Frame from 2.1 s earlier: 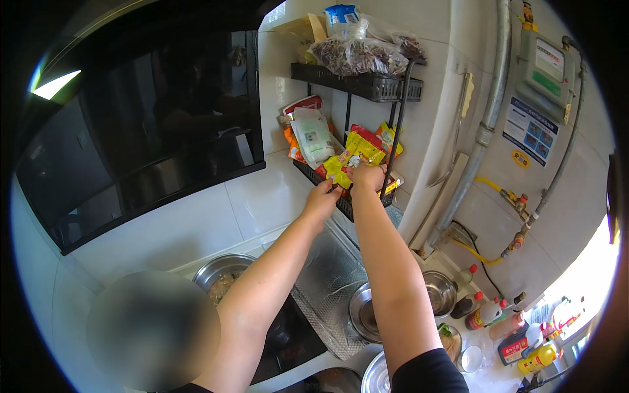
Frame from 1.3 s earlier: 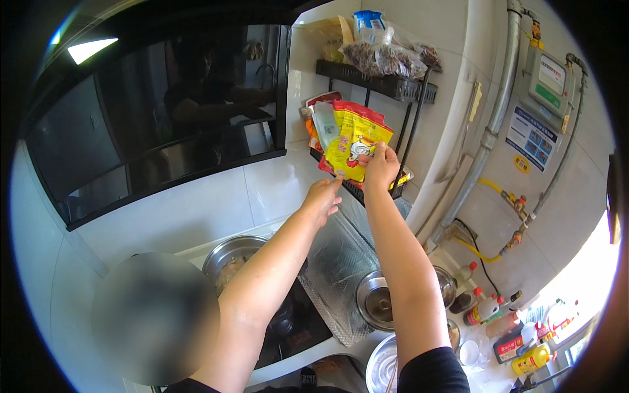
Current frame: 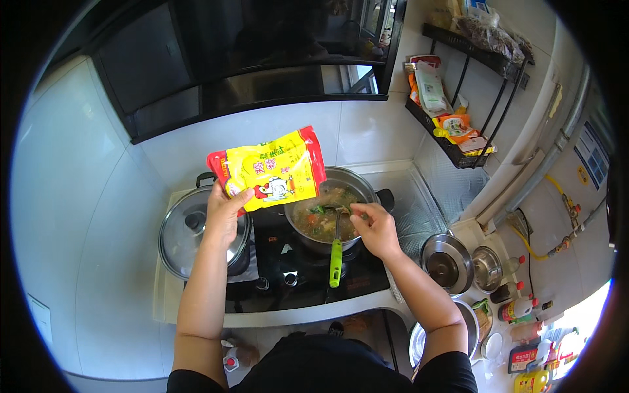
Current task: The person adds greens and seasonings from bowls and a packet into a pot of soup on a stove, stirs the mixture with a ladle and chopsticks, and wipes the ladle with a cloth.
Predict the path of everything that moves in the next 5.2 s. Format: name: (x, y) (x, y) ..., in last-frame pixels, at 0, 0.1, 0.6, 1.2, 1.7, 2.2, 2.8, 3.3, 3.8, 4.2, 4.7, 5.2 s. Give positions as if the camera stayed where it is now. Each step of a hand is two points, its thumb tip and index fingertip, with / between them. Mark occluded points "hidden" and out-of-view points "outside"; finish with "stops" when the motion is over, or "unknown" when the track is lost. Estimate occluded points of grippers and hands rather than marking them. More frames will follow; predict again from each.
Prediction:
yellow and red seasoning packet: (268, 172) (268, 177) (284, 178) (270, 165) (359, 134) (462, 100) (469, 90) (463, 101) (457, 105) (457, 107) (463, 109) (456, 111)
green-handled ladle: (337, 246) (337, 246) (337, 246) (337, 246) (337, 246) (337, 246) (337, 246) (337, 246) (337, 246) (337, 246) (337, 246) (337, 233)
left hand: (253, 188)/(242, 170) (253, 191)/(239, 171) (268, 189)/(255, 172) (259, 182)/(246, 176) (338, 151)/(345, 154) (429, 121)/(424, 136) (419, 97)/(415, 93) (421, 99)/(417, 105) (421, 94)/(418, 106) unknown
right hand: (352, 216)/(354, 202) (342, 204)/(347, 189) (332, 170)/(331, 172) (355, 162)/(352, 160) (369, 150)/(369, 155) (467, 104)/(462, 112) (471, 96)/(469, 104) (462, 115)/(464, 118) (456, 119)/(463, 124) (464, 123)/(466, 129) (452, 132)/(477, 127) (336, 253)/(336, 247)

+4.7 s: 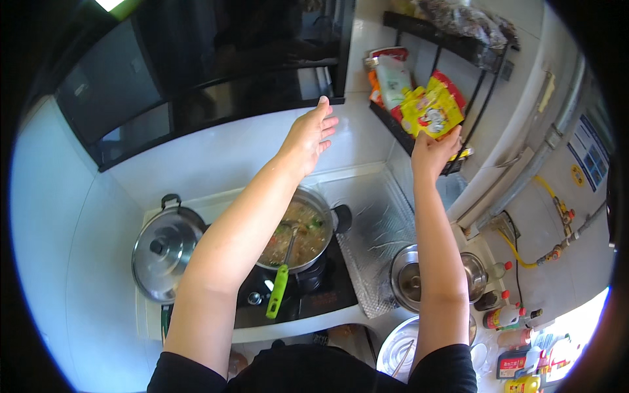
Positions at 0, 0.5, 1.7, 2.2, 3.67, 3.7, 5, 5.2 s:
green-handled ladle: (284, 270) (280, 263) (296, 265) (283, 243) (297, 244) (293, 246) (293, 269) (288, 266)
left hand: (325, 99)/(331, 112) (209, 221)/(209, 216) (234, 222)/(228, 215) stops
right hand: (423, 136)/(453, 129) (287, 279)/(286, 274) (305, 259)/(309, 255) (306, 243)/(306, 237) (317, 239)/(319, 237) (314, 242)/(316, 239) (301, 264)/(307, 261) (301, 263)/(308, 260)

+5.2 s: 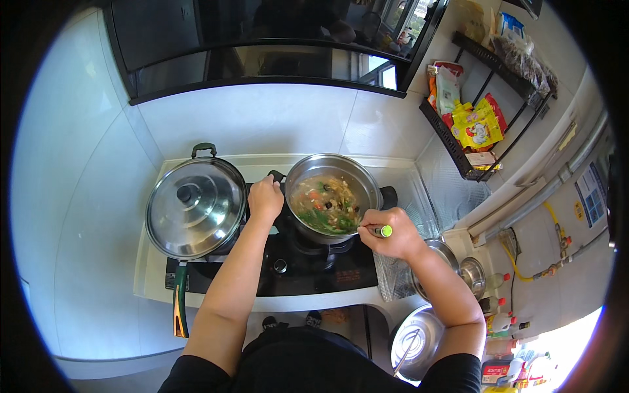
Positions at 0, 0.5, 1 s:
green-handled ladle: (362, 229) (352, 219) (363, 215)
right hand: (361, 230)/(368, 228) (353, 228)/(359, 227) (380, 201)/(378, 213)

